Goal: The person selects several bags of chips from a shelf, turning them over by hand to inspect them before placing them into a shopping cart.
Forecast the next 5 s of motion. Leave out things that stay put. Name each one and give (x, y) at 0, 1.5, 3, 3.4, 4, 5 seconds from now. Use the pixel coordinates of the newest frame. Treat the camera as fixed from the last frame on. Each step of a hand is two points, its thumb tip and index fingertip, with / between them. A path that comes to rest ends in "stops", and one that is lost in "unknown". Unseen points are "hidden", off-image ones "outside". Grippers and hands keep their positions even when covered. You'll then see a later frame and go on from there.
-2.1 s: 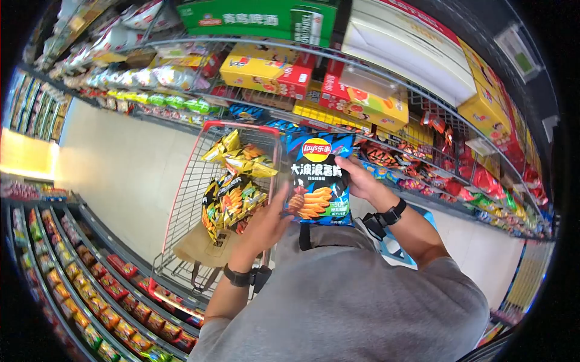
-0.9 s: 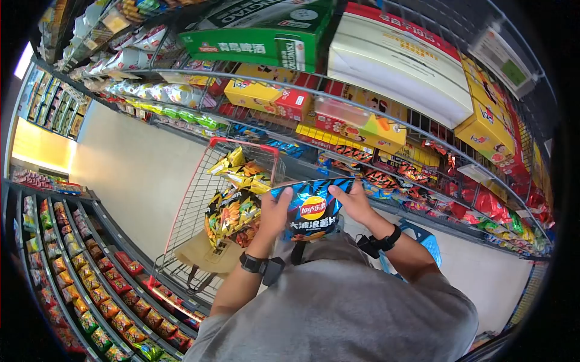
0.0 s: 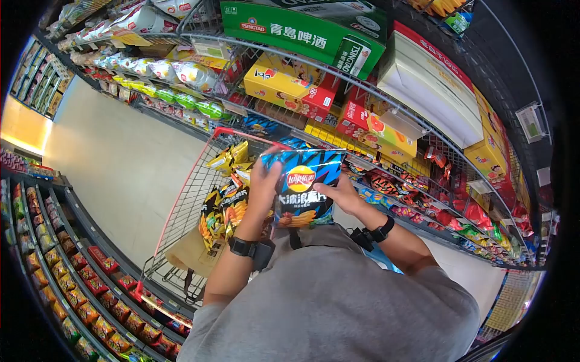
blue Lay's chip bag: (304, 187) (309, 189) (305, 178) (306, 178) (288, 152) (260, 104)
left hand: (279, 162)/(280, 155) (300, 200)/(293, 175) (296, 180)/(293, 175) (297, 179)/(293, 175) (299, 175)/(277, 148) (234, 88)/(234, 72)
right hand: (316, 186)/(315, 175) (332, 175)/(332, 157) (318, 179)/(312, 177) (319, 178)/(314, 176) (308, 191)/(311, 157) (275, 98)/(278, 89)

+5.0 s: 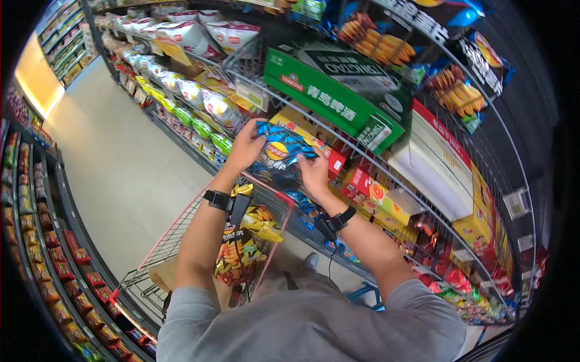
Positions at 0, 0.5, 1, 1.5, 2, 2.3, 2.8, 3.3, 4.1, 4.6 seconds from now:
blue Lay's chip bag: (279, 156) (270, 146) (266, 142) stops
yellow and black Lay's chip bag: (261, 224) (261, 224) (261, 224) (254, 227) (290, 242) (375, 273) (409, 294) (420, 312) (415, 311) (414, 312)
left hand: (265, 139)/(267, 123) (243, 126)/(243, 124) (232, 159)/(232, 155) (240, 220)/(239, 218) (278, 250)/(283, 248) (359, 307)/(370, 307) (396, 296)/(395, 279) (407, 305)/(407, 286) (392, 311)/(395, 299) (393, 311)/(391, 298)
right hand: (298, 157)/(302, 149) (281, 147)/(286, 140) (285, 163)/(289, 155) (280, 229)/(281, 228) (317, 237)/(307, 237) (386, 254)/(358, 255) (417, 297)/(411, 285) (421, 315)/(420, 297) (416, 307)/(420, 297) (405, 339)/(416, 323)

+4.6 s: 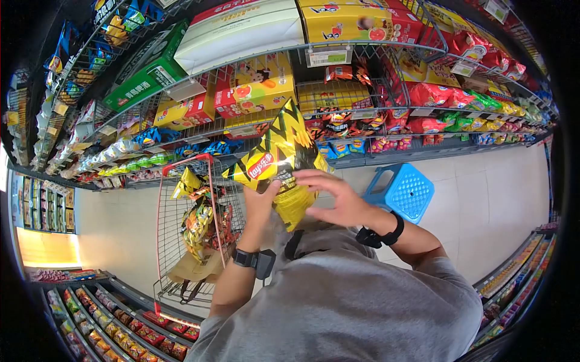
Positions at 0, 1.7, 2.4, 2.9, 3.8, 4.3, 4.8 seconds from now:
yellow and black Lay's chip bag: (283, 167) (296, 178) (247, 150) (137, 151) (89, 108) (99, 109) (108, 109)
left hand: (278, 182)/(265, 168) (272, 174)/(271, 170) (227, 178)/(208, 164) (135, 181)/(134, 169) (75, 124)/(72, 115) (80, 117)/(80, 112) (104, 152)/(102, 146)

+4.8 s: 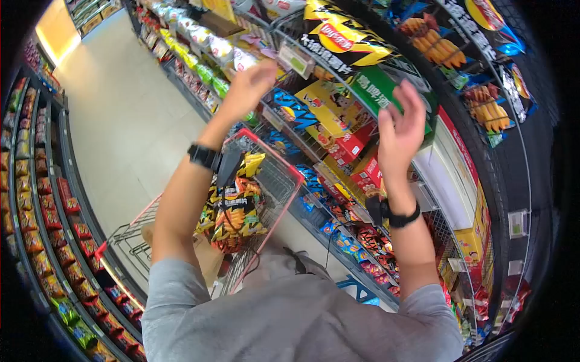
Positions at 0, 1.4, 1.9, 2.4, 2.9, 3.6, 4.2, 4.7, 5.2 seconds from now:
yellow and black Lay's chip bag: (236, 213) (270, 198) (359, 251) (393, 297) (386, 320) (390, 301) (373, 299) (379, 317) (375, 313)
left hand: (273, 79)/(274, 66) (257, 220)/(254, 221) (353, 270)/(353, 261) (397, 300)/(403, 279) (389, 324)/(395, 306) (378, 323)/(385, 310) (371, 316)/(374, 299) (374, 330)/(379, 306) (386, 315)/(384, 303)
right hand: (385, 110)/(405, 87) (317, 205)/(301, 205) (379, 265)/(380, 251) (398, 321)/(410, 303) (405, 330)/(408, 319) (397, 318)/(405, 306) (399, 329)/(412, 311) (401, 327)/(405, 314) (392, 331)/(397, 305)

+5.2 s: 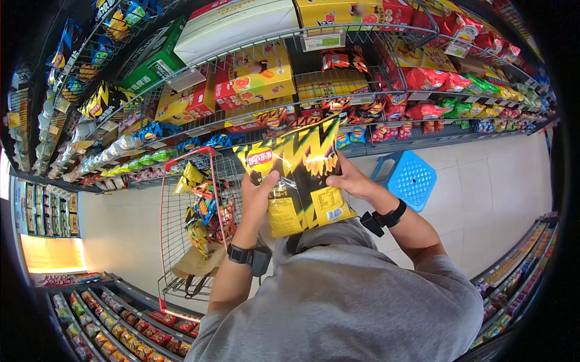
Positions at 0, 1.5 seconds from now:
yellow and black Lay's chip bag: (299, 178) (296, 150)
right hand: (325, 180)/(320, 146) (309, 156)/(312, 137)

